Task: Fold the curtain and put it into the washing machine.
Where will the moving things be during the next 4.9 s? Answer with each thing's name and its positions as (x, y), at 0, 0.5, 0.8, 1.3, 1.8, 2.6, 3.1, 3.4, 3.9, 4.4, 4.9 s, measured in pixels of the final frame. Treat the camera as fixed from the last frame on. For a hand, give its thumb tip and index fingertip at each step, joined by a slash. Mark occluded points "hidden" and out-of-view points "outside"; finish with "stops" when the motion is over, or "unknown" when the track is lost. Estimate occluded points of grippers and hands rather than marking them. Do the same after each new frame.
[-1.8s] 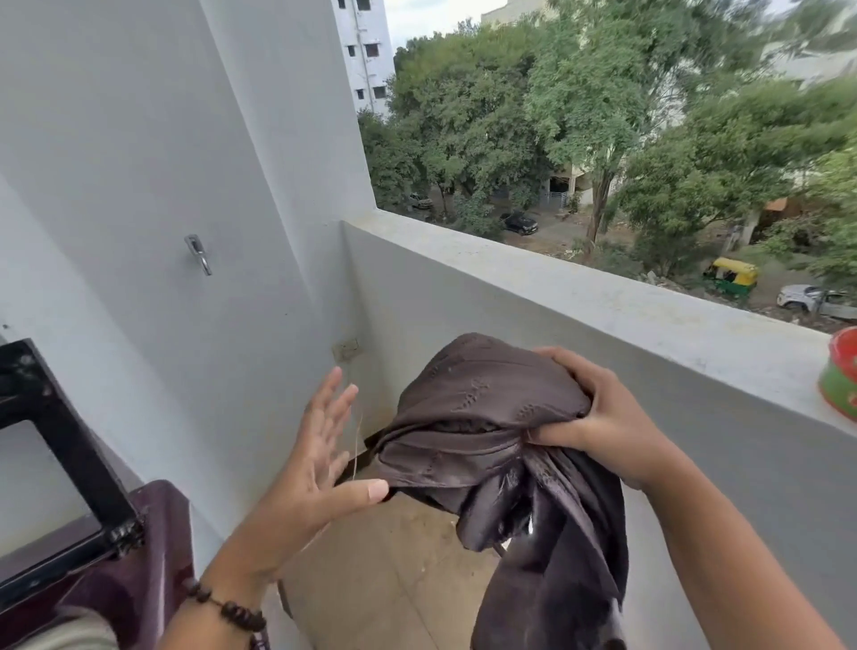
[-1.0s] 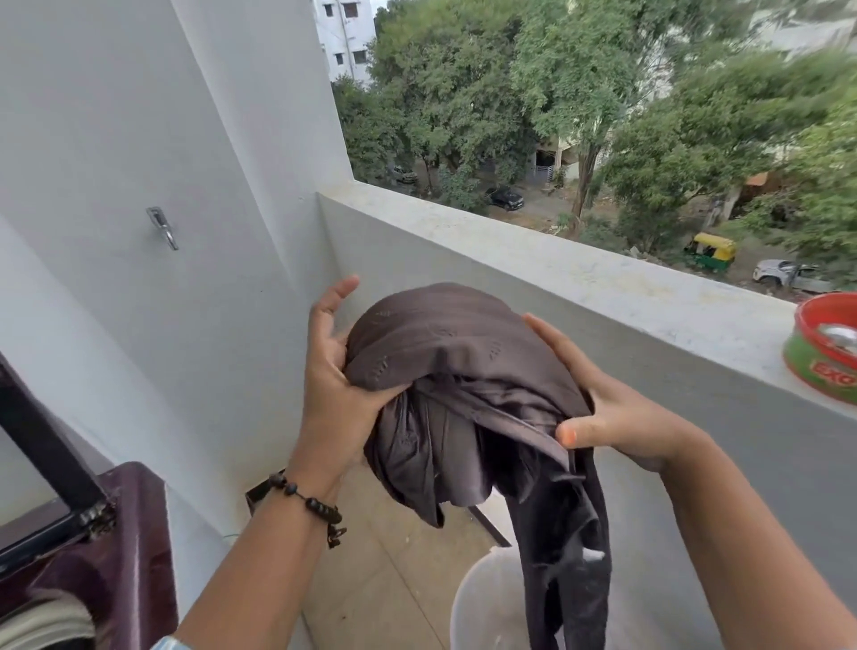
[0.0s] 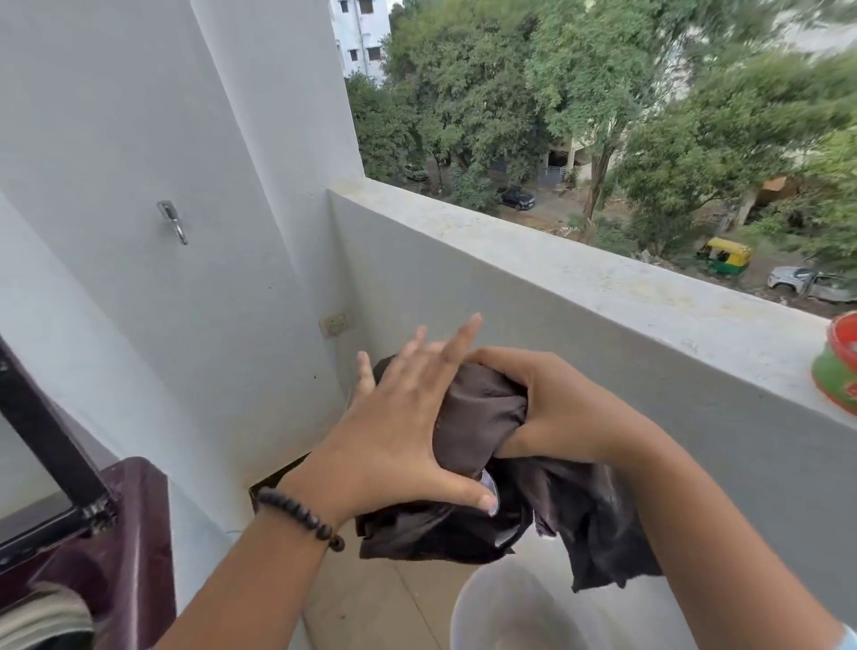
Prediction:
brown satin curtain: (485, 449) (496, 428) (475, 383) (492, 443) (508, 450) (320, 459) outside outside outside outside outside
left hand: (498, 502)/(477, 310) (442, 393)/(393, 318) (415, 366)/(381, 330) (448, 482)/(389, 294) (469, 421)/(422, 341) (292, 468)/(251, 427) outside outside outside outside outside
right hand: (483, 442)/(451, 375) (570, 413)/(541, 295) (545, 422)/(511, 363) (522, 434)/(496, 332) (527, 436)/(507, 319) (385, 457)/(380, 379) outside/(0, 486) outside outside outside outside

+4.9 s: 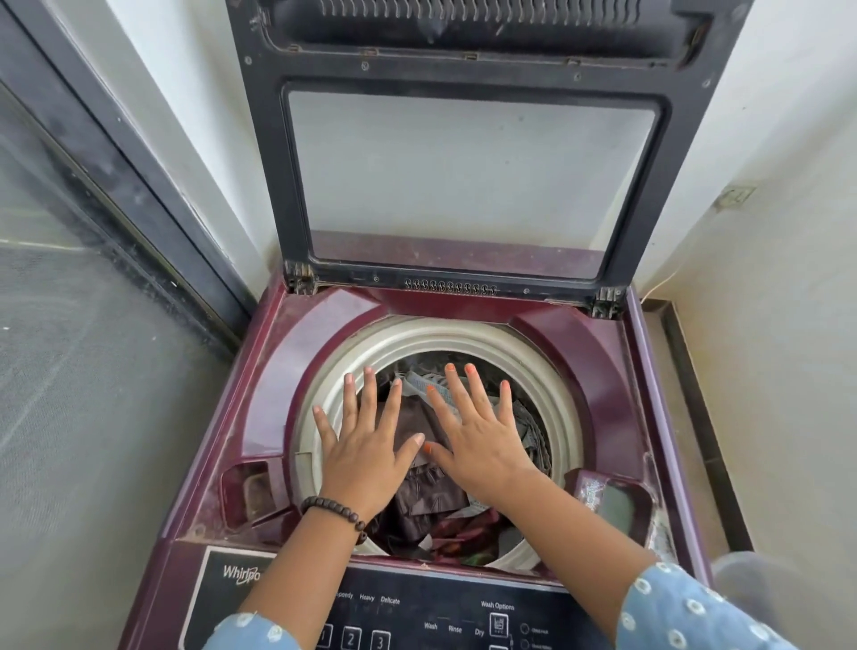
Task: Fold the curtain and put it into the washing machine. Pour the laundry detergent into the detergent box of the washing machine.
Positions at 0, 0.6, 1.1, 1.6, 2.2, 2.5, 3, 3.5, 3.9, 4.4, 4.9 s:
left hand: (422, 430)/(394, 375) (551, 443)/(517, 366) outside/(835, 418) outside unknown
right hand: (423, 435)/(430, 378) (556, 432)/(572, 369) outside outside unknown

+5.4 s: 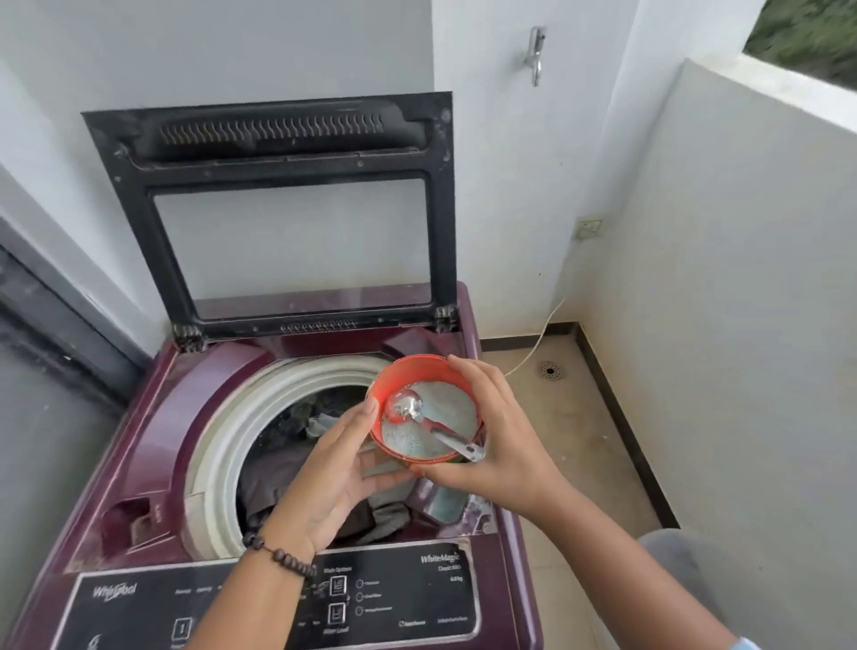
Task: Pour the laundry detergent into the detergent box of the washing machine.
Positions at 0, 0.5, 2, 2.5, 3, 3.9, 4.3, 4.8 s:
red and green detergent tub: (426, 410) (370, 429) (378, 444) (398, 446) (415, 467) (404, 465) (396, 461) (375, 450)
metal measuring spoon: (434, 425) (372, 442) (422, 463) (447, 463) (448, 470) (459, 466) (501, 496) (478, 499)
left hand: (380, 405)/(405, 404) (340, 442)/(351, 432) (360, 433)/(360, 418) (379, 436)/(375, 425) (389, 466)/(394, 453) (364, 454)/(380, 451) (361, 449)/(374, 450) (339, 439)/(353, 438)
right hand: (412, 465)/(443, 358) (391, 476)/(382, 437) (450, 462)/(433, 461) (491, 462)/(476, 460) (499, 464)/(491, 468) (504, 476)/(488, 476) (542, 532)/(524, 521) (503, 529)/(488, 514)

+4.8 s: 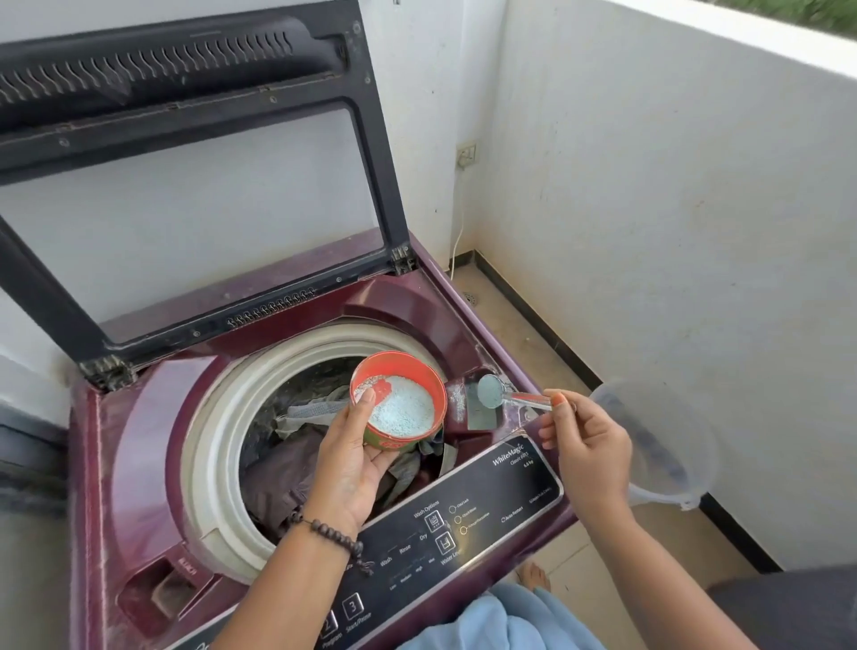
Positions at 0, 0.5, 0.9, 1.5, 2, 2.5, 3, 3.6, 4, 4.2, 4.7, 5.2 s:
red and green detergent tub: (398, 399) (398, 394) (404, 396) (406, 393) (417, 388) (421, 390) (430, 387) (426, 388) (409, 392) (403, 393) (399, 395) (413, 398)
metal measuring spoon: (514, 397) (495, 398) (495, 397) (453, 410) (456, 410) (463, 403) (471, 402) (523, 377) (503, 393) (493, 398) (490, 397) (457, 386)
left hand: (375, 394)/(381, 393) (381, 387)/(382, 385) (392, 390)/(390, 383) (391, 385)/(395, 380) (394, 383)/(404, 377) (397, 383)/(406, 379) (405, 381)/(415, 378) (403, 381)/(409, 378) (385, 381)/(391, 382) (380, 382)/(384, 381) (380, 384)/(383, 381) (386, 388)/(394, 387)
right hand: (560, 401)/(544, 395) (518, 420)/(510, 408) (526, 414)/(514, 403) (499, 412)/(483, 405) (508, 412)/(490, 411) (514, 410)/(500, 408) (523, 408)/(510, 419) (579, 383)/(560, 379) (534, 399)/(523, 394) (516, 412)/(508, 404) (519, 429)/(507, 411) (510, 389)/(495, 388)

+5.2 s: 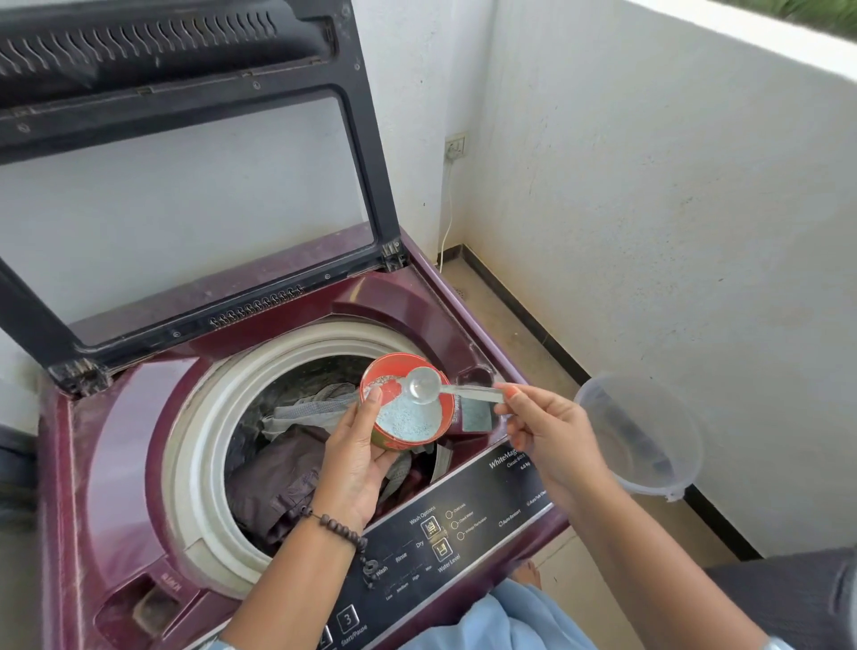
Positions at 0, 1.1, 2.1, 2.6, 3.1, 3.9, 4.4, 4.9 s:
red and green detergent tub: (407, 401) (428, 377) (656, 297) outside outside outside outside outside
metal measuring spoon: (453, 389) (446, 375) (684, 297) outside outside outside outside outside
left hand: (380, 392)/(387, 389) (383, 362)/(416, 372) (596, 259)/(589, 266) outside outside outside outside outside
right hand: (507, 391)/(492, 390) (418, 439)/(455, 333) (640, 338)/(701, 257) outside outside outside outside outside

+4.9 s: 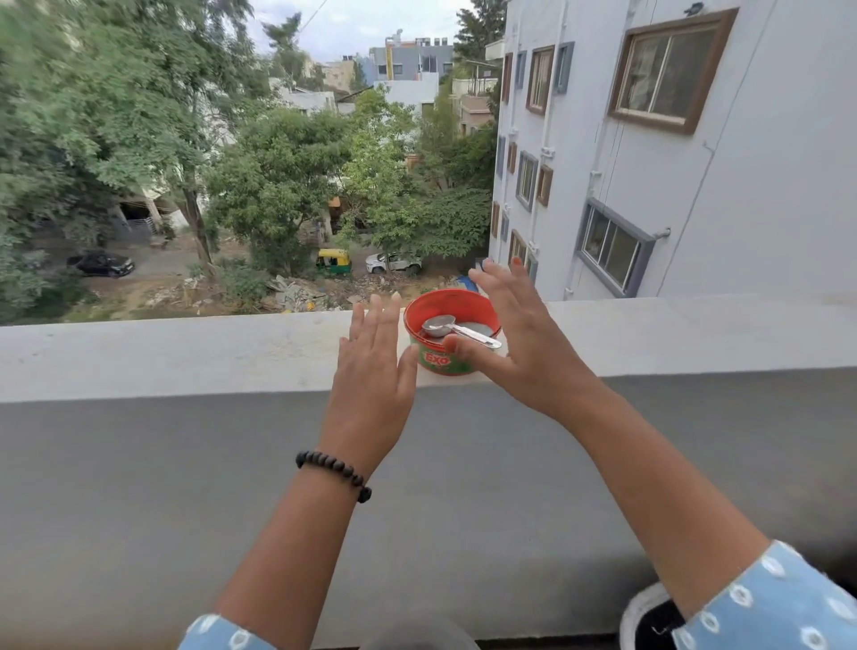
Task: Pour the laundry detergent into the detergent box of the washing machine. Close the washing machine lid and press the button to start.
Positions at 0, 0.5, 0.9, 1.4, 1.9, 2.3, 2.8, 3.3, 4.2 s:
left hand: (413, 340)/(395, 288) (442, 417)/(364, 339) outside unknown
right hand: (445, 337)/(470, 271) (445, 414)/(451, 314) outside/(368, 502) unknown

